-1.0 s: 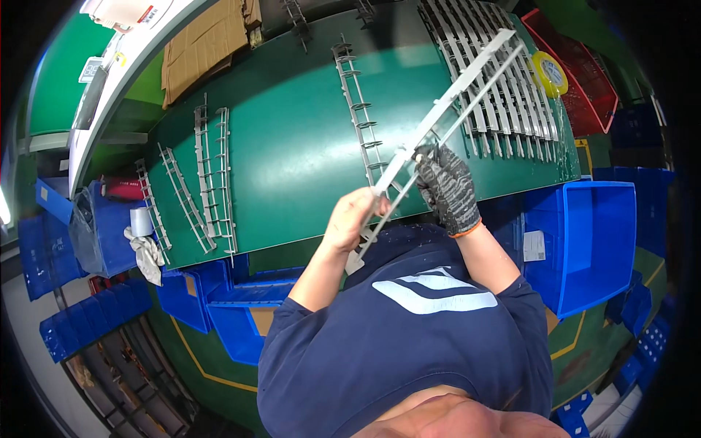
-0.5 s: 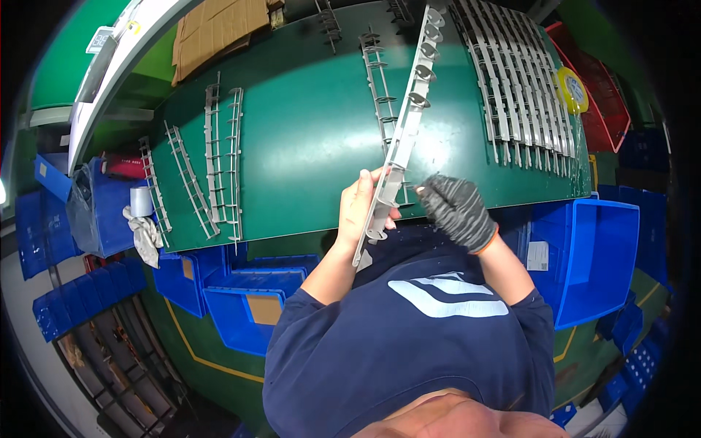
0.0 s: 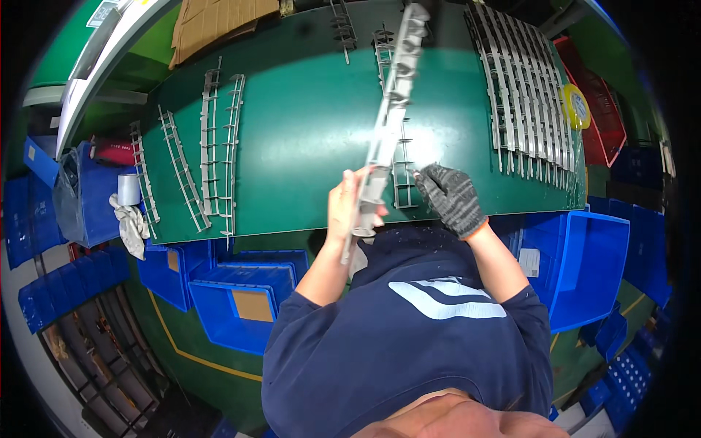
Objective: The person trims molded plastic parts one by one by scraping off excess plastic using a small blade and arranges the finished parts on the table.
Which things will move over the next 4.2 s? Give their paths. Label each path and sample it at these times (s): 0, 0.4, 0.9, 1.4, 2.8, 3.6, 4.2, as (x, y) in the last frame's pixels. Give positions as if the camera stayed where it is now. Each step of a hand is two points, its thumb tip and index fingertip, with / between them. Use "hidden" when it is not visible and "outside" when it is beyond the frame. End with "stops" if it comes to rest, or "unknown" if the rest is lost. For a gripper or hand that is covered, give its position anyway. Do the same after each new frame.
long gray ribbed plastic part: (389, 126) (312, 136) (363, 142) stops
long gray ribbed plastic part: (399, 123) (392, 105) (361, 136) (340, 132) (206, 236) (420, 174) (419, 202)
small scraping blade: (415, 173) (426, 169) (439, 164) (453, 158) hidden hidden hidden
left hand: (344, 172)/(370, 169) (314, 186)/(318, 180) (285, 76)/(295, 67) (366, 63)/(358, 61) (80, 324)/(117, 333) (234, 198)/(252, 202) (423, 156)/(440, 170)
right hand: (418, 182)/(421, 179) (400, 176)/(410, 163) (427, 233)/(425, 215) (452, 177)/(450, 175) (454, 177)/(444, 175) (503, 145)/(498, 141) (462, 146)/(452, 143)

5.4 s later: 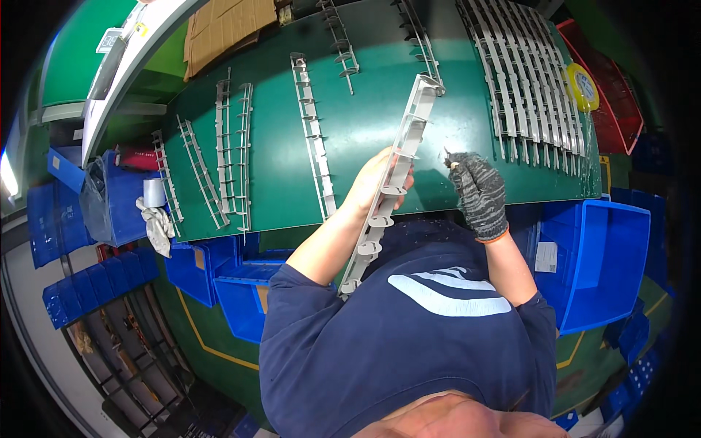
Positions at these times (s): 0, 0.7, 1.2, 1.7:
long gray ribbed plastic part: (389, 186) (403, 166) (430, 170) (440, 129)
small scraping blade: (447, 155) (418, 183) hidden hidden
left hand: (396, 149)/(410, 161) (404, 162)/(397, 175) (402, 173)/(408, 174) (372, 182)/(381, 194)
right hand: (456, 170)/(453, 163) (434, 195)/(428, 184) (476, 148)/(468, 146) (479, 152)/(475, 146)

